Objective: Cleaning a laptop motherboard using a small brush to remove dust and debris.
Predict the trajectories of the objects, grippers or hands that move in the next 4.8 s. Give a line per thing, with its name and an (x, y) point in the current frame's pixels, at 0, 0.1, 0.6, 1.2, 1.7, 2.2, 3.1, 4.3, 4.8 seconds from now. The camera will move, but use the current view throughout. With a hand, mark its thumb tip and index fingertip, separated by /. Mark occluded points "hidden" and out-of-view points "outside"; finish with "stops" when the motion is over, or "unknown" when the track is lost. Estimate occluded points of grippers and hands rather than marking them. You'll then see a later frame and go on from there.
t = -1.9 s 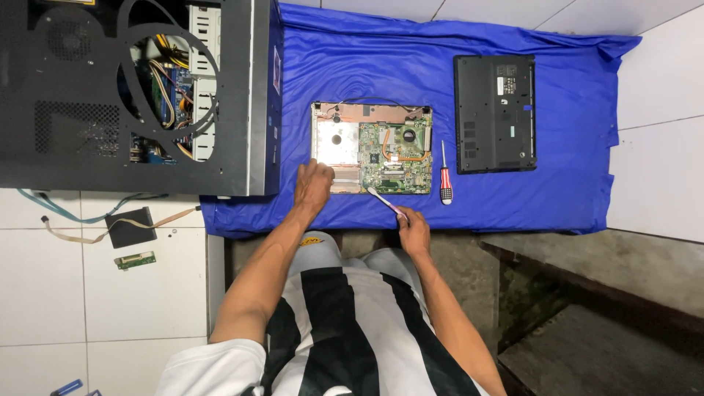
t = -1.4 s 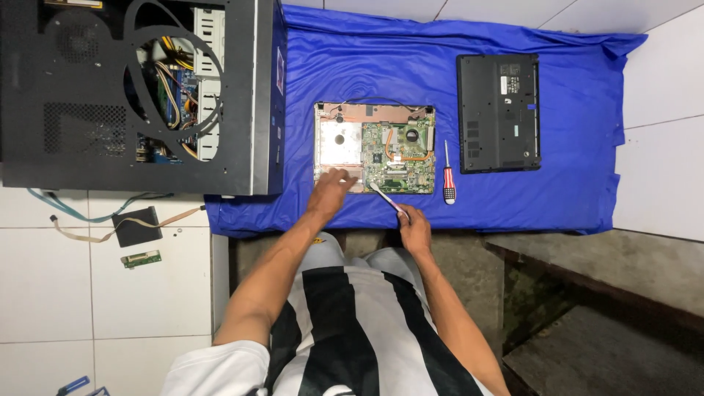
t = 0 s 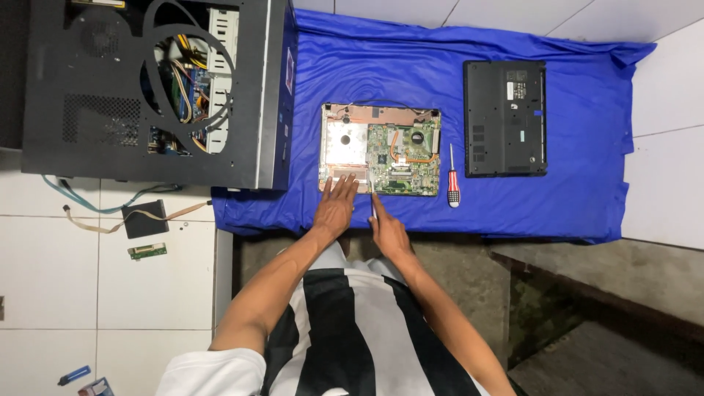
white and pink toothbrush: (373, 198) (371, 189) (371, 185) (372, 182) (374, 168) (396, 140) (396, 152) (425, 189) (419, 186)
right hand: (372, 217)/(372, 194) (371, 210)/(371, 187) (366, 203)/(369, 179) (369, 204)/(370, 180) (374, 191)/(374, 171) (397, 153)/(392, 139) (393, 167)/(392, 166) (443, 201)/(428, 188) (433, 204)/(423, 191)

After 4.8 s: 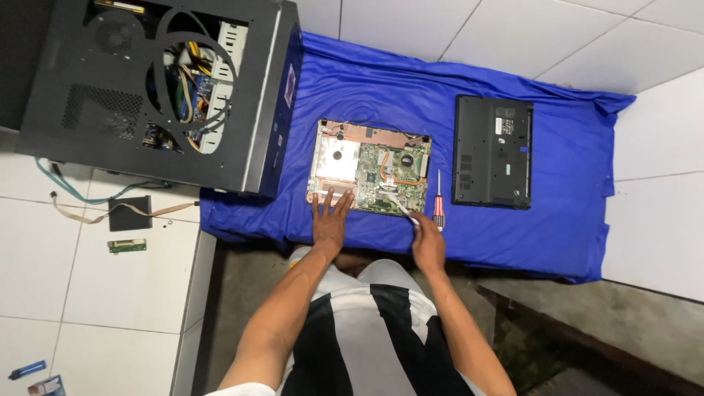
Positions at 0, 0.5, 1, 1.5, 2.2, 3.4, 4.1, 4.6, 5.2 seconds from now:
white and pink toothbrush: (405, 210) (399, 208) (401, 211) (406, 213) (402, 214) (393, 207) (390, 199) (394, 195) (396, 189)
right hand: (417, 229)/(408, 215) (413, 223)/(404, 212) (414, 226)/(406, 214) (416, 227)/(408, 215) (413, 230)/(406, 217) (395, 217)/(395, 209) (393, 208)/(395, 204) (395, 205)/(397, 202) (391, 209)/(396, 193)

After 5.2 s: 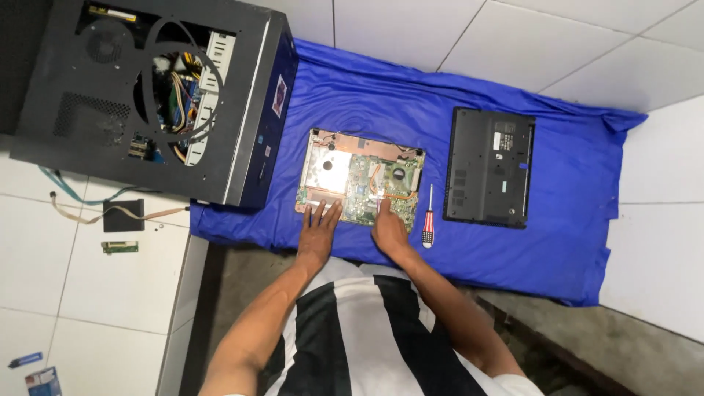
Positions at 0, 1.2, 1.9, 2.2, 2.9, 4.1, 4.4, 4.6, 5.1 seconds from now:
white and pink toothbrush: (381, 206) (375, 196) (369, 211) (373, 204) (370, 197) (368, 197) (369, 193) (367, 197) (366, 190)
right hand: (375, 226)/(381, 210) (380, 214)/(383, 202) (372, 224)/(376, 216) (372, 217)/(377, 214) (367, 212)/(373, 209) (367, 214)/(374, 208) (365, 207)/(373, 203) (366, 214)/(372, 209) (363, 206)/(369, 200)

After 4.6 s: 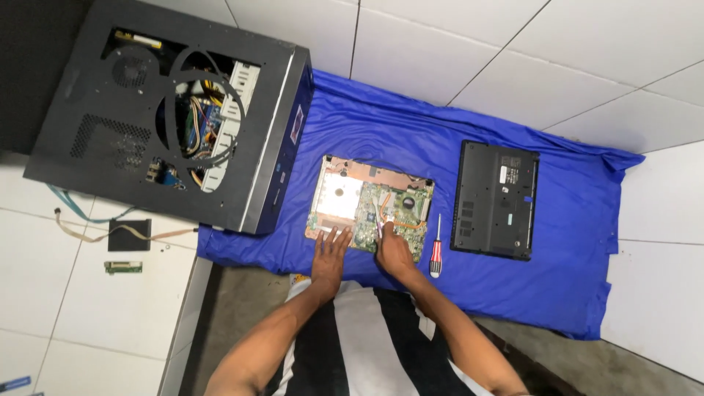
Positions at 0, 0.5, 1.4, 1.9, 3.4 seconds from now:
white and pink toothbrush: (380, 223) (380, 216) (390, 205) (389, 204) (379, 212)
right hand: (378, 240)/(383, 235) (376, 233)/(381, 226) (385, 219)/(390, 219) (385, 219)/(389, 217) (383, 228)/(384, 217)

